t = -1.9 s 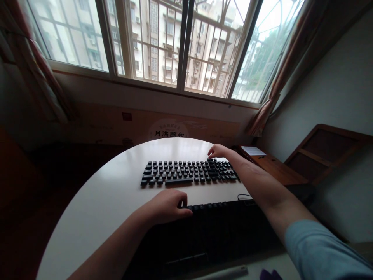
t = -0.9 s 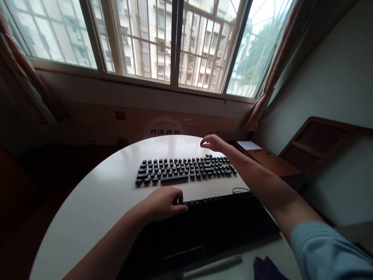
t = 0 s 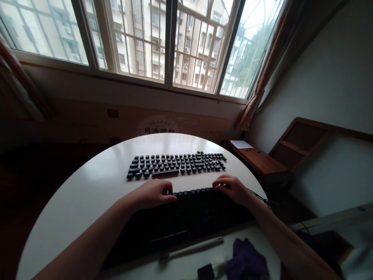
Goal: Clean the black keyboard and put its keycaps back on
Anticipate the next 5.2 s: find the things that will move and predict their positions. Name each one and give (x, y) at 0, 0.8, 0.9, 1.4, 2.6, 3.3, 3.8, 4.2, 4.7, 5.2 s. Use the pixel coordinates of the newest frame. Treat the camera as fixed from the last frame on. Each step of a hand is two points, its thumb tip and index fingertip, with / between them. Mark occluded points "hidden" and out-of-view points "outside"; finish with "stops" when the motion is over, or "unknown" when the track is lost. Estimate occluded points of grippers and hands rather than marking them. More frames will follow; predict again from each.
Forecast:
black keycap: (198, 152) (198, 152) (198, 152) (198, 152) (198, 152) (198, 152) (198, 152) (198, 152) (197, 151) (206, 160)
right hand: (215, 188)/(213, 186) (214, 188)/(211, 187) (214, 188)/(211, 187) (215, 188)/(211, 187) (220, 185)/(215, 184) (218, 171)/(211, 172) (199, 149)/(200, 148) (197, 151)/(197, 149) (196, 150)/(197, 149) (208, 163)/(206, 162)

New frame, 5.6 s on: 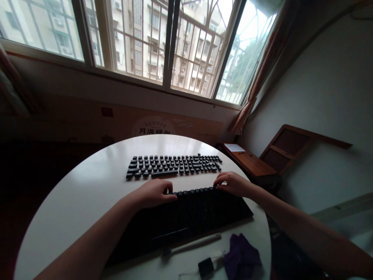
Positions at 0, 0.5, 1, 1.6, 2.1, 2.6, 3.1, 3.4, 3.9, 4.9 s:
right hand: (217, 187)/(214, 188) (216, 189)/(214, 189) (217, 190)/(214, 190) (217, 190)/(214, 190) (219, 186)/(217, 187) (217, 189)/(215, 189) (219, 188)/(214, 187) (229, 191)/(216, 189) (231, 191)/(213, 187) (198, 153)/(199, 151)

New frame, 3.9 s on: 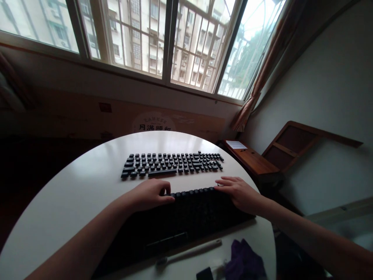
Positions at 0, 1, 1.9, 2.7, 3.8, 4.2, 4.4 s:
black keycap: (199, 152) (199, 151) (223, 175) (219, 185) stops
right hand: (232, 192)/(213, 187) (197, 150)/(199, 149) (223, 175)/(220, 174) (219, 186)/(216, 185) (220, 187)/(214, 186) (219, 187)/(214, 187) (221, 181)/(216, 179)

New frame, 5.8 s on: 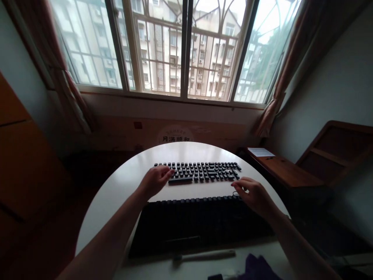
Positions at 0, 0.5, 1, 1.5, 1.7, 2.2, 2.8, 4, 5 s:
black keycap: (156, 164) (156, 164) (156, 164) (155, 164) (155, 163) (156, 165) (154, 162) (151, 161) (146, 213)
left hand: (174, 171)/(169, 179) (154, 157)/(153, 158) (157, 164)/(156, 164) (157, 164)/(156, 164) (157, 163)/(156, 164) (158, 164)/(156, 165) (157, 164)/(154, 164) (154, 160)/(154, 160) (142, 215)/(144, 212)
right hand: (234, 186)/(233, 190) (197, 254)/(200, 256) (210, 209)/(204, 210) (210, 208)/(204, 211) (209, 210)/(203, 213) (210, 211)/(203, 214) (211, 212)/(203, 214) (211, 210)/(205, 213) (213, 209)/(206, 211)

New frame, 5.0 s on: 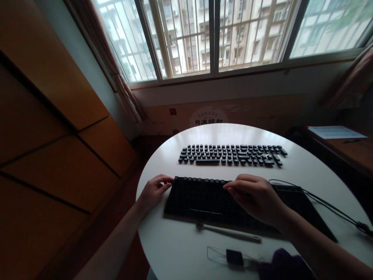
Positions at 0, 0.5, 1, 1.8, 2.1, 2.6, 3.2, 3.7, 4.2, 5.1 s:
black keycap: (189, 146) (189, 146) (189, 146) (189, 146) (189, 146) (189, 146) (189, 146) (185, 140) (178, 180) (179, 185)
right hand: (231, 190)/(224, 191) (230, 192)/(223, 193) (229, 192)/(223, 193) (229, 192)/(222, 193) (227, 192)/(221, 194) (203, 167)/(200, 169) (186, 144)/(187, 141) (182, 139)/(185, 139) (179, 182)/(176, 180) (179, 189)/(178, 188)

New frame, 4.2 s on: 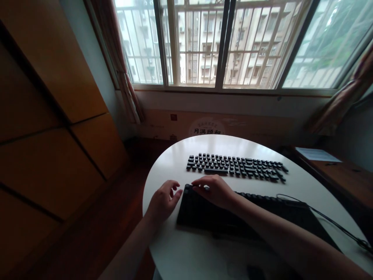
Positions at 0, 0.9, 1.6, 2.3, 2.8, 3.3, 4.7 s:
black keycap: (200, 155) (200, 155) (200, 155) (200, 155) (200, 155) (199, 153) (197, 192)
left hand: (180, 190)/(180, 188) (180, 185)/(180, 186) (180, 186)/(180, 187) (184, 198)/(192, 193) (184, 198)/(192, 193) (182, 197)/(190, 191) (210, 157)/(200, 165)
right hand: (195, 188)/(192, 186) (192, 196)/(190, 195) (192, 195)/(192, 197) (203, 181)/(196, 177) (202, 153)/(201, 154) (197, 151)/(198, 149) (199, 195)/(197, 197)

